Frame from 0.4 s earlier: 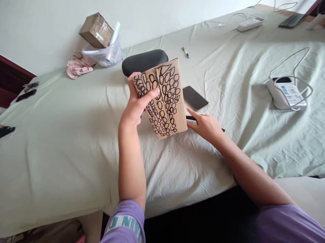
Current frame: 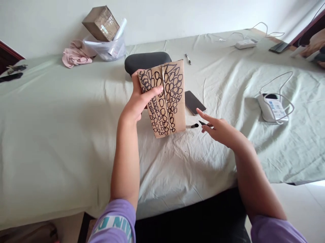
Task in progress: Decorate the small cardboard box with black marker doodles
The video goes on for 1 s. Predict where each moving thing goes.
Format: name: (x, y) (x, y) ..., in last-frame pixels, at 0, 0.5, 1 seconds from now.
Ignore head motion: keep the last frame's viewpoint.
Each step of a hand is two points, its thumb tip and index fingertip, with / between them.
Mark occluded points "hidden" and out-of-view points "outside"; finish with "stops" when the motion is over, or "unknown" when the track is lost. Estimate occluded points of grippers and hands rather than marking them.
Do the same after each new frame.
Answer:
small doodled cardboard box: (165, 99) (163, 91) (161, 90)
black marker: (210, 126) (233, 69) (210, 97)
left hand: (162, 87)/(149, 74) (163, 80)/(145, 72) (159, 79)/(142, 76)
right hand: (205, 127)/(198, 111) (191, 97)/(191, 95) (191, 85)/(180, 85)

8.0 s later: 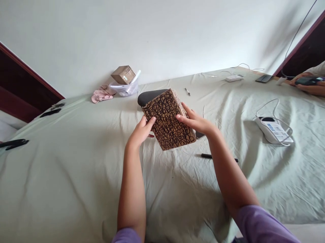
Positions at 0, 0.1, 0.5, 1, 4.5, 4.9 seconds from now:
black smartphone: (200, 134) (200, 134) (200, 134) (200, 134) (154, 120) (156, 119)
left hand: (157, 115)/(154, 112) (161, 117)/(152, 109) (162, 118)/(145, 100) (163, 123)/(152, 102) unknown

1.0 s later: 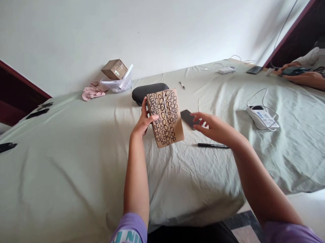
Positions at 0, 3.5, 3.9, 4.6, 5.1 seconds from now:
black smartphone: (190, 119) (149, 103) (150, 101) (193, 110) (188, 119)
right hand: (192, 128)/(188, 117) (157, 102)/(140, 104) (159, 100)/(140, 100) (194, 104)/(191, 108) (186, 114)/(189, 115)

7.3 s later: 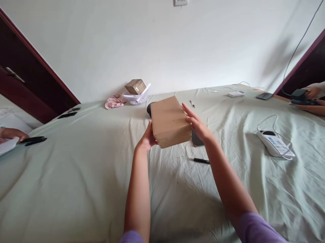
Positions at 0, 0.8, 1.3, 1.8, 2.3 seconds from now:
small doodled cardboard box: (171, 122) (165, 110) (159, 121) (171, 121) (174, 125)
right hand: (185, 116)/(181, 103) (173, 134)/(184, 100) (181, 123)/(178, 114) unknown

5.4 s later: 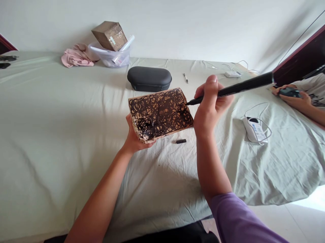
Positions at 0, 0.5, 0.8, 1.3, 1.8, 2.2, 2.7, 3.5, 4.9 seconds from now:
black marker: (231, 89) (225, 85) (233, 92) (226, 137) (198, 143) (197, 143) (191, 145) (184, 152) (190, 145)
black marker cap: (181, 141) (181, 141) (181, 141) (181, 141) (181, 141) (181, 141) (181, 141) (173, 152) (181, 145)
right hand: (215, 70)/(195, 100) (211, 65)/(198, 100) (219, 61)/(203, 91) (220, 133)/(215, 123) (196, 145)/(194, 139) (197, 145)/(193, 142) (192, 145)/(187, 144) (169, 154)/(172, 149) unknown

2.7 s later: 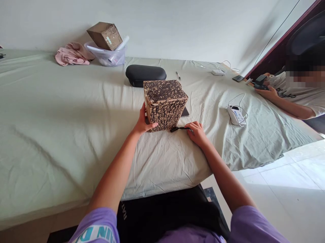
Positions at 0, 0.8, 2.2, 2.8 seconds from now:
black marker: (187, 128) (181, 134) (186, 127) (186, 127)
black marker cap: (174, 130) (172, 136) (178, 129) (178, 129)
black smartphone: (185, 112) (185, 112) hidden (198, 74)
right hand: (187, 130)/(183, 129) (169, 138)/(170, 135) unknown

